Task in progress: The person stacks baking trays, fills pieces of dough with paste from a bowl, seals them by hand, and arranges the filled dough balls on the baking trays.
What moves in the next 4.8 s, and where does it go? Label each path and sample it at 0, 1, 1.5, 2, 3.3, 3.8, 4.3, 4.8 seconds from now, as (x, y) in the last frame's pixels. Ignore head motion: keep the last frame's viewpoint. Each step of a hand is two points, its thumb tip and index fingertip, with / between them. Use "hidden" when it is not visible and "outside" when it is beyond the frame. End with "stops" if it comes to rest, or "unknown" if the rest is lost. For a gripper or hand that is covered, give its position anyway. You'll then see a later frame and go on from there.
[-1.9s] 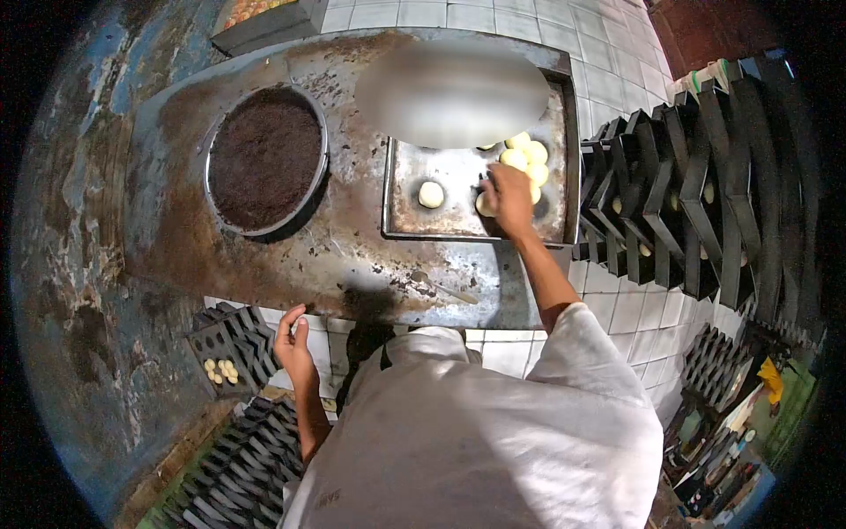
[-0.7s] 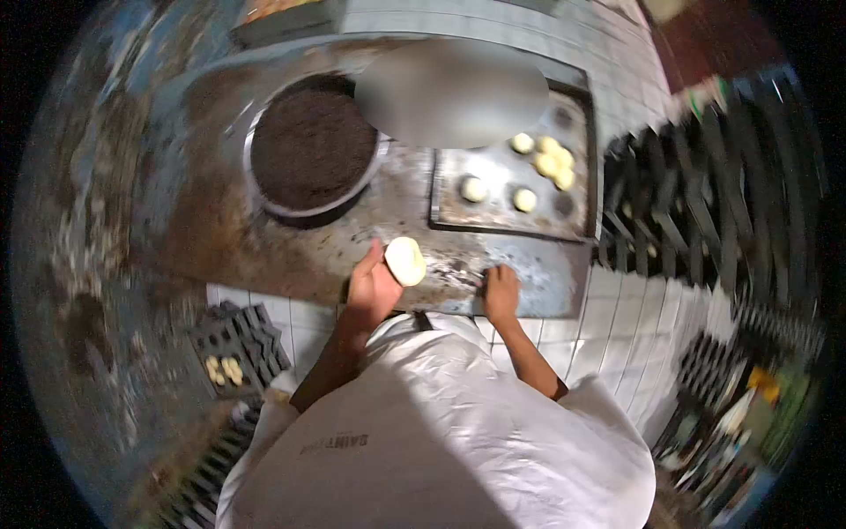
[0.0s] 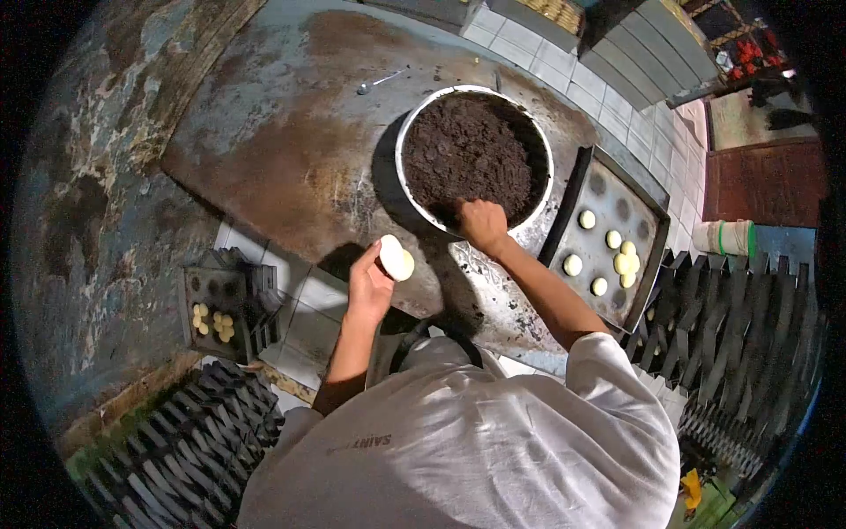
pale dough ball: (395, 258) (568, 323) (568, 339) (554, 343) (494, 318) (493, 300) (528, 302) (583, 319)
small metal spoon: (456, 212) (551, 332) hidden hidden (553, 342) stops
left hand: (374, 241)/(385, 239) (570, 308)/(588, 315) (574, 362)/(578, 335) (583, 372)/(591, 343) (503, 365)/(529, 366) (489, 332)/(507, 325) (558, 311)/(560, 315) (631, 330)/(624, 340)
right hand: (464, 217)/(461, 207) (567, 342)/(568, 338) (582, 364)/(602, 340) (580, 376)/(588, 361) (513, 365)/(529, 353) (499, 366)/(510, 352) (560, 352)/(568, 336) (608, 335)/(600, 323)

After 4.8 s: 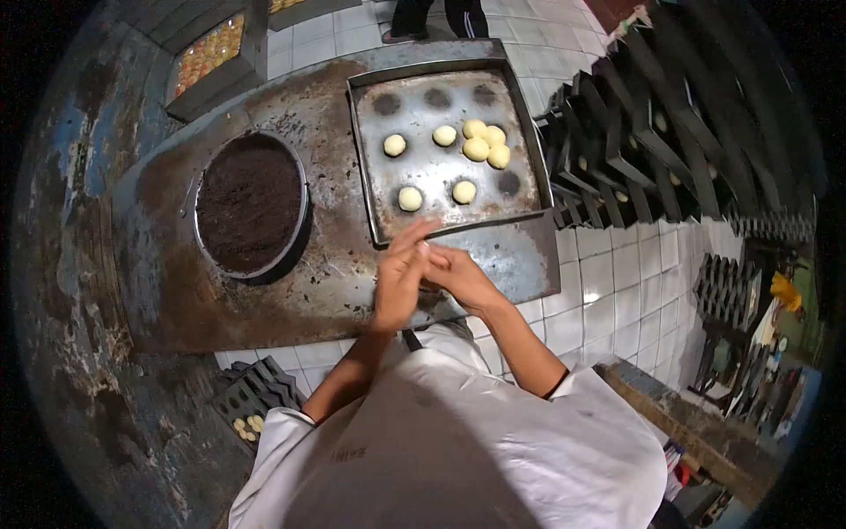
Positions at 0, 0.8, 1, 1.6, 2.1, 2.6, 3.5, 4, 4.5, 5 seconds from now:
pale dough ball: (424, 254) hidden hidden (436, 96) stops
pale dough ball: (498, 156) (498, 156) (499, 157) (502, 159) (472, 237) (317, 300) (262, 297) (338, 280) (395, 286) (341, 301)
small metal spoon: (458, 282) (458, 282) (458, 282) (458, 282) (458, 282) (437, 272) (272, 272) (425, 280) hidden hidden
left hand: (425, 247)/(443, 259) (321, 342)/(324, 338) (321, 337)/(324, 331) (357, 249)/(358, 247) (465, 232)/(468, 229) (282, 287)/(296, 283) (223, 302)/(231, 291) (288, 282)/(309, 268) (383, 304)/(381, 284) (313, 328)/(284, 297)
right hand: (416, 268)/(410, 257) (419, 94)/(424, 77) (420, 97)/(427, 77) (510, 162)/(512, 156) (481, 217)/(476, 223) (439, 282)/(437, 270) (250, 286)/(255, 286) (422, 291)/(424, 295) (408, 325)/(393, 279) (365, 348)/(352, 325)

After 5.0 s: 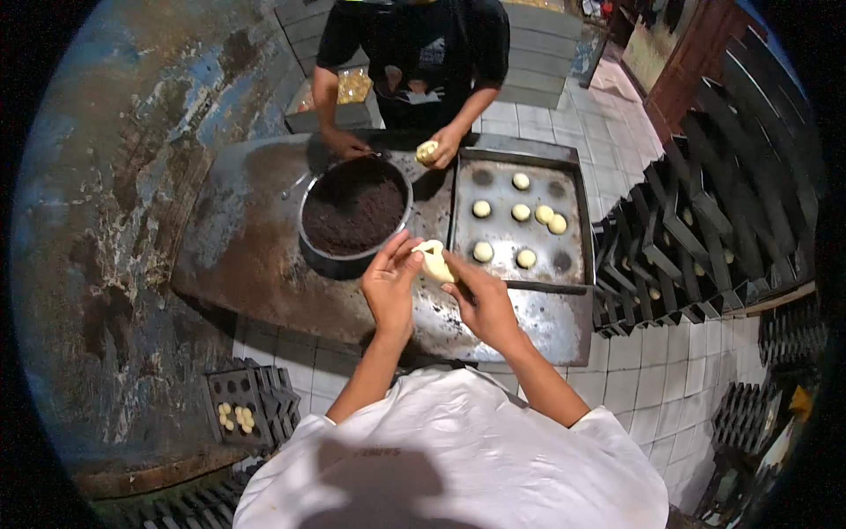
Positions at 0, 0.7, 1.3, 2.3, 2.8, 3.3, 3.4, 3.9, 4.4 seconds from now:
pale dough ball: (434, 262) (343, 257) (339, 266) (490, 285) (566, 253) stops
left hand: (420, 253)/(406, 229) (320, 246)/(335, 237) (319, 256)/(332, 247) (502, 252)/(513, 266) (432, 284)/(431, 287) (394, 315)/(394, 313) (395, 314)/(397, 312) (432, 279)/(434, 280) (428, 277)/(431, 278)
right hand: (447, 286)/(447, 262) (343, 278)/(336, 250) (335, 285)/(320, 254) (497, 269)/(497, 262) (558, 264)/(569, 246) (562, 227)/(574, 217) (570, 229)/(577, 230) (596, 284)/(594, 292) (577, 236)/(578, 228)

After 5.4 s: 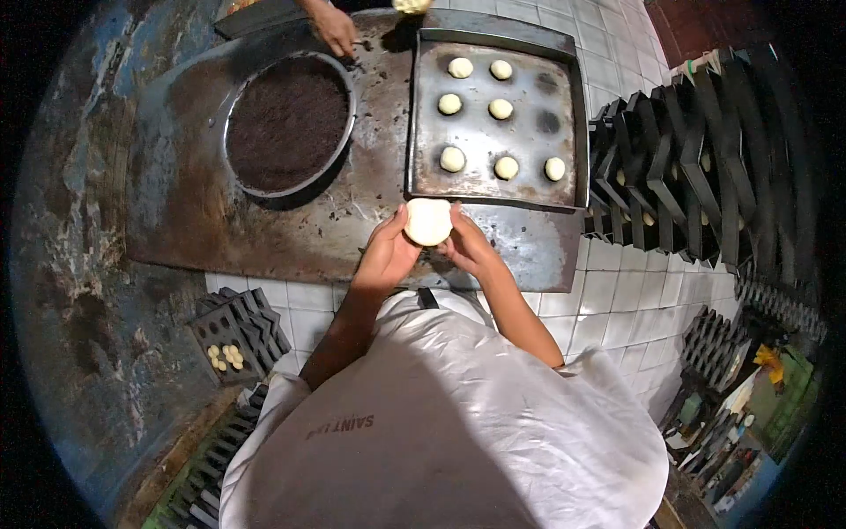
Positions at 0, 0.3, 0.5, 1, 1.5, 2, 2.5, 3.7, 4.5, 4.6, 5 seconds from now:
pale dough ball: (427, 221) (345, 239) (309, 247) (268, 241) (326, 208) (407, 234) (409, 227) (315, 214) (331, 197) (341, 203) (440, 223)
small metal spoon: (462, 248) (459, 247) (391, 200) (308, 171) (363, 223) (416, 240) (459, 254) stops
left hand: (401, 205)/(426, 201) (306, 223)/(311, 220) (267, 231)/(273, 229) (214, 243)/(222, 236) (259, 210)/(270, 198) (354, 232)/(397, 230) (413, 282)/(403, 244) (217, 272)/(233, 250) (269, 211)/(287, 213) (286, 198)/(305, 203) (456, 192)/(471, 194)
right hand: (452, 206)/(435, 213) (462, 255)/(465, 244) (397, 220)/(393, 209) (296, 173)/(306, 163) (361, 237)/(364, 232) (429, 235)/(409, 226) (442, 278)/(440, 257) (254, 263)/(256, 249) (284, 254)/(284, 233) (301, 258)/(300, 230) (446, 220)/(439, 208)

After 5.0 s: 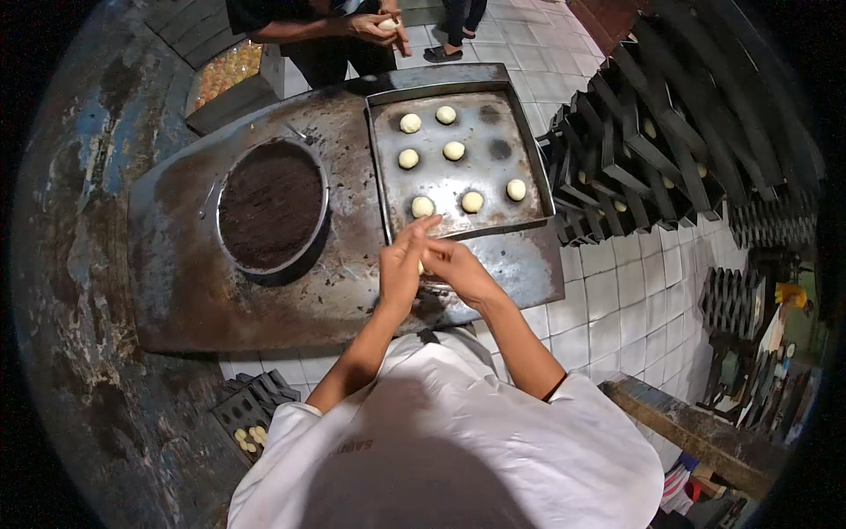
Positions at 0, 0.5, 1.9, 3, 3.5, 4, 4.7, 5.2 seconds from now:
pale dough ball: (446, 115) (446, 115) (436, 89) hidden hidden hidden hidden hidden
pale dough ball: (422, 264) (500, 143) (505, 131) hidden hidden hidden hidden hidden
square metal baking tray: (456, 159) (456, 159) (444, 141) hidden hidden hidden hidden hidden
stack of metal baking trays: (255, 418) (255, 418) (255, 418) (255, 418) (255, 418) (255, 418) (255, 418) (272, 400)
pale dough ball: hidden hidden hidden hidden (273, 409) (273, 409) (273, 409) (294, 384)
left hand: (419, 228)/(435, 229) (370, 284)/(370, 278) (326, 355)/(328, 348) (349, 327)/(349, 316) (465, 422)/(465, 418) (409, 460)/(408, 446) (337, 423)/(340, 420) (359, 418)/(363, 416)
right hand: (418, 255)/(412, 248) (493, 168)/(502, 143) (548, 179)/(550, 193) (786, 139)/(782, 113) (423, 338)/(411, 338) (364, 323)/(369, 322) (254, 319)/(262, 319) (281, 287)/(286, 282)

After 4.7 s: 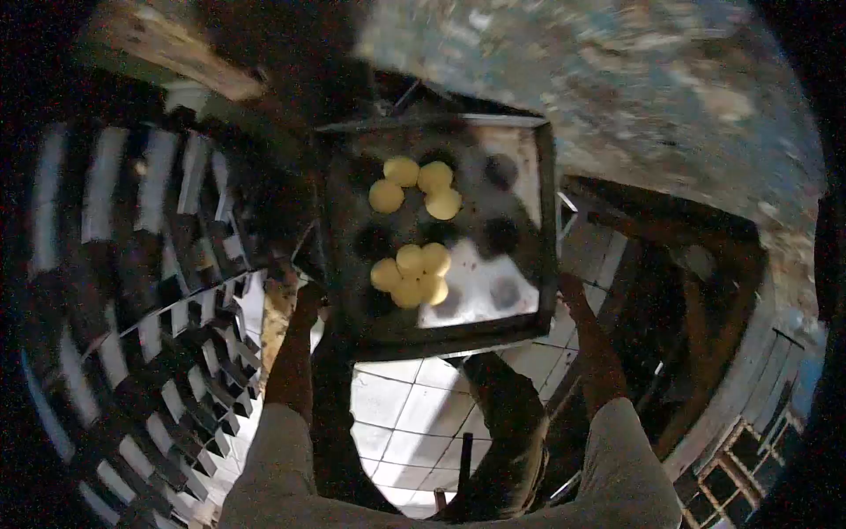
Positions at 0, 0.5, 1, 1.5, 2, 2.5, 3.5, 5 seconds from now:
stack of metal baking trays: (436, 235) (441, 252) (449, 303) outside outside outside outside hidden
pale dough ball: (432, 290) (444, 324) (434, 399) outside outside outside outside hidden
left hand: (319, 282)/(321, 278) (313, 309)/(312, 307) unknown
right hand: (570, 276)/(556, 273) (563, 317)/(559, 316) (560, 385)/(557, 382) outside outside outside outside unknown

